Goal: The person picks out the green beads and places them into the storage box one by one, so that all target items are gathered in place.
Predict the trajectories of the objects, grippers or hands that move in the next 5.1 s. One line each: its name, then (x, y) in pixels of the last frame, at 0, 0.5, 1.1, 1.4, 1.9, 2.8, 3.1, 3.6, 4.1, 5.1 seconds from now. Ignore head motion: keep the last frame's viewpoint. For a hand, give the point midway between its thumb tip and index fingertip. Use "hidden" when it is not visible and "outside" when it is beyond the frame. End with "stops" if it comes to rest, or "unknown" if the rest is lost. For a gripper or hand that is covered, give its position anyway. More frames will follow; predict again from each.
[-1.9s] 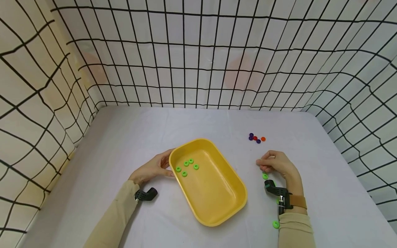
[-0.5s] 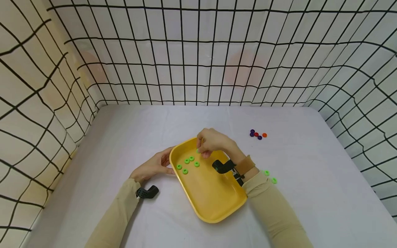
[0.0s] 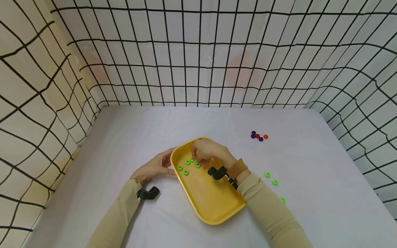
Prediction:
right hand: (198, 161) (203, 148) (279, 168) (284, 181) (274, 183) (272, 179) (269, 171) (236, 144) (198, 154) (193, 166)

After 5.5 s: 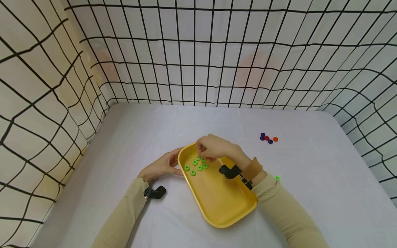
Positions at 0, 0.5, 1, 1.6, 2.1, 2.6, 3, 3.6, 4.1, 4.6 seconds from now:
green ring bead: (277, 178) (277, 178) (277, 178) (277, 178) (277, 176) (275, 177) (275, 173) (253, 144) (209, 152) hidden
right hand: (203, 157) (239, 147) (279, 160) (283, 174) (280, 175) (278, 176) (278, 171) (255, 144) (212, 150) (204, 159)

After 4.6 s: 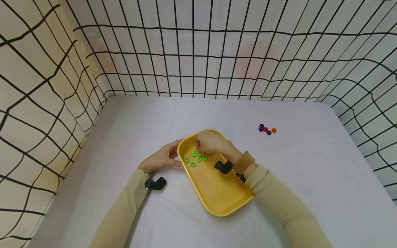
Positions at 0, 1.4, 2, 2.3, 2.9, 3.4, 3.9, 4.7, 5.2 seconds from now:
right hand: (203, 151) (204, 141) (257, 144) (268, 161) (286, 180) (288, 190) stops

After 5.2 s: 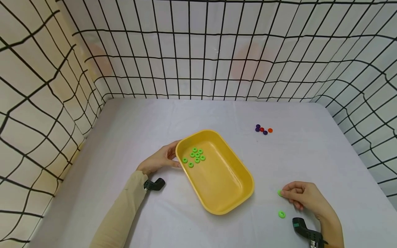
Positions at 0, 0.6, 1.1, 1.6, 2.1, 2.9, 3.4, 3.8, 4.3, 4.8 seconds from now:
green ring bead: (280, 193) (279, 186) (252, 143) (222, 156) (195, 167) stops
right hand: (283, 191) (282, 183) (255, 143) (203, 151) (196, 165) (193, 159) (195, 148) (235, 133) (278, 162) (276, 192)

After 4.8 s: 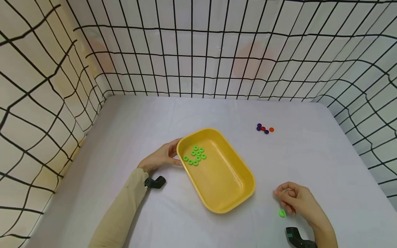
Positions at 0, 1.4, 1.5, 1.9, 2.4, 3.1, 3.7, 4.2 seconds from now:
green ring bead: (282, 213) (279, 212) (278, 211) (275, 196) (239, 150) (203, 149) stops
right hand: (277, 192) (277, 206) (277, 205) (274, 190) (240, 148) (203, 146) (206, 149) (205, 149)

